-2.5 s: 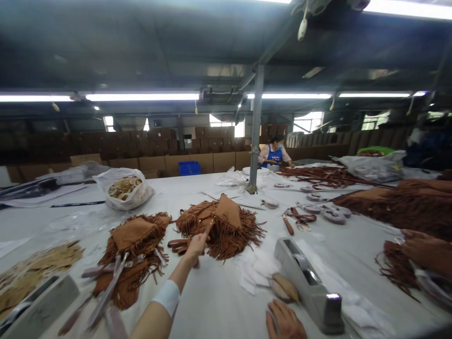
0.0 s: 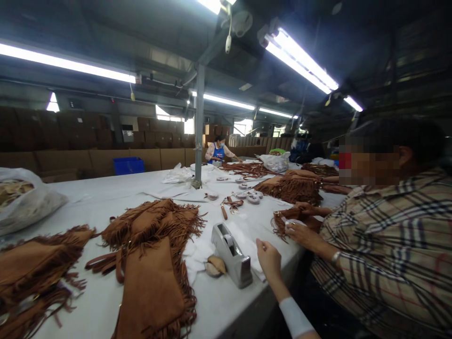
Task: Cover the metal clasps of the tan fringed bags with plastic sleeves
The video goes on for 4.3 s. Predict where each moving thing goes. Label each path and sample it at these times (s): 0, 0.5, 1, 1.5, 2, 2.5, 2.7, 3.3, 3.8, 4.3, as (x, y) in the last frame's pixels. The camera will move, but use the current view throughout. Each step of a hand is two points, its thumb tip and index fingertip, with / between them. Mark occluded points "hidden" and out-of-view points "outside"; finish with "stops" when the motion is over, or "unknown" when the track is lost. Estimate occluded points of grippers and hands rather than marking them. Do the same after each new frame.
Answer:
long translucent plastic sleeve: (257, 259) (257, 256) (229, 274) outside outside (171, 335) outside outside outside outside
right hand: (256, 243)/(255, 248) (260, 249)/(259, 248) (222, 283)/(225, 284) outside outside (167, 329)/(171, 327) (165, 332)/(169, 330) outside outside outside

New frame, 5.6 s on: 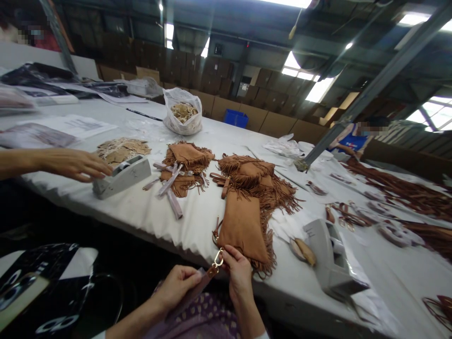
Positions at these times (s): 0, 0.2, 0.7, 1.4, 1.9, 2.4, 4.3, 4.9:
long translucent plastic sleeve: (192, 295) (196, 291) (194, 290) (205, 275) (210, 271) (210, 271) (195, 288) (210, 264)
left hand: (204, 272)/(198, 288) (214, 261)/(210, 278) (218, 248)/(218, 260) (220, 248)/(222, 254) (223, 246)/(221, 239) (225, 235)/(221, 234) (211, 256)/(210, 265) (211, 263)/(219, 264)
right hand: (222, 249)/(225, 245) (223, 248)/(225, 245) (221, 252)/(219, 250) (223, 252)/(223, 250) (228, 248)/(226, 252) (222, 256)/(218, 259) (213, 251)/(214, 259) (217, 245)/(215, 255)

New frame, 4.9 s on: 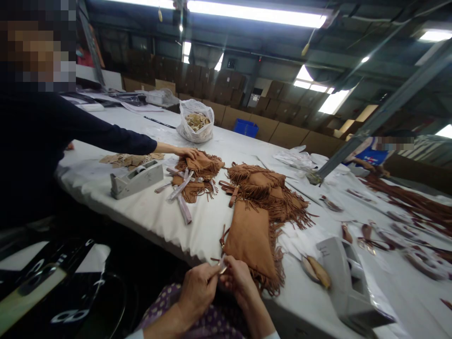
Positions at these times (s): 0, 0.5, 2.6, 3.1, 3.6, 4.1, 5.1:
long translucent plastic sleeve: (216, 274) (207, 280) hidden (215, 279) (218, 277) (215, 276) (214, 287)
piece of clear tape: hidden hidden (384, 322) outside outside (224, 270) (226, 274)
left hand: (217, 274)/(225, 276) (189, 300)/(204, 285) unknown
right hand: (224, 255)/(221, 265) (222, 253)/(224, 264) (397, 318)/(391, 321) outside outside (224, 265)/(222, 281) (227, 269)/(227, 284)

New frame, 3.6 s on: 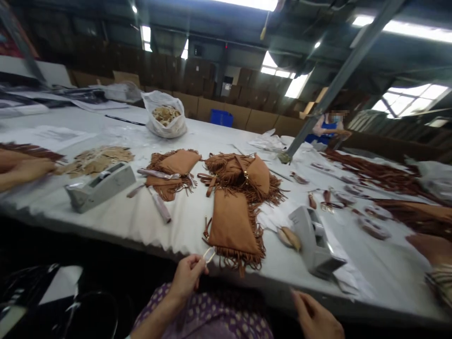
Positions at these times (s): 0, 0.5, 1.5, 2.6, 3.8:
long translucent plastic sleeve: (202, 264) (198, 264) (198, 274) (200, 266) (210, 292)
piece of clear tape: (292, 291) (207, 256) (209, 259) (206, 257) (217, 264)
left hand: (207, 256)/(205, 265) (206, 255)/(207, 263) (210, 257)/(211, 262) (206, 256)/(206, 264) (202, 237)/(204, 243)
right hand: (292, 294)/(291, 297) (205, 252)/(206, 267) (208, 254)/(211, 268) (221, 260)/(220, 262) (215, 265)/(213, 248)

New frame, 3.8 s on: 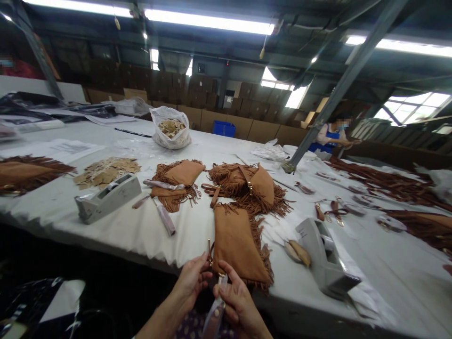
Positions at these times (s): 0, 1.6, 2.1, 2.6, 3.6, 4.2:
long translucent plastic sleeve: (215, 313) hidden hidden hidden (234, 319) (234, 319)
short translucent plastic sleeve: hidden (292, 234) (289, 237) (291, 250) (251, 271) (263, 260)
left hand: (207, 251)/(209, 258) (245, 271)/(244, 278) unknown
right hand: (221, 282)/(218, 263) (266, 265)/(259, 262) (295, 244)/(289, 241) (286, 245)/(279, 253) (243, 276)/(245, 283) (256, 259)/(251, 264)

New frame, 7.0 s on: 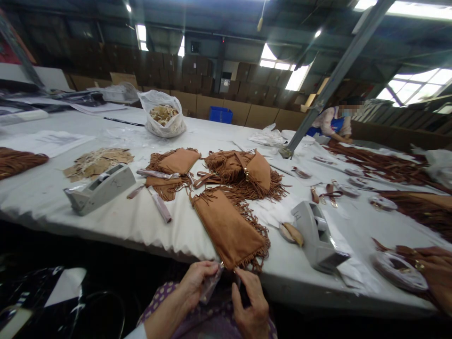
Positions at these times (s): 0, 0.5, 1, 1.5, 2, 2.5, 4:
short translucent plastic sleeve: (211, 283) (209, 281) (208, 273) (207, 270) (211, 276) (210, 280) (218, 276)
left hand: (222, 266)/(220, 268) (213, 256)/(210, 254) unknown
right hand: (236, 281)/(233, 268) (218, 265)/(216, 274) (217, 265)/(217, 278) (213, 265)/(215, 280) (218, 262)/(218, 275) (213, 264)/(217, 281) (364, 253)/(358, 253)

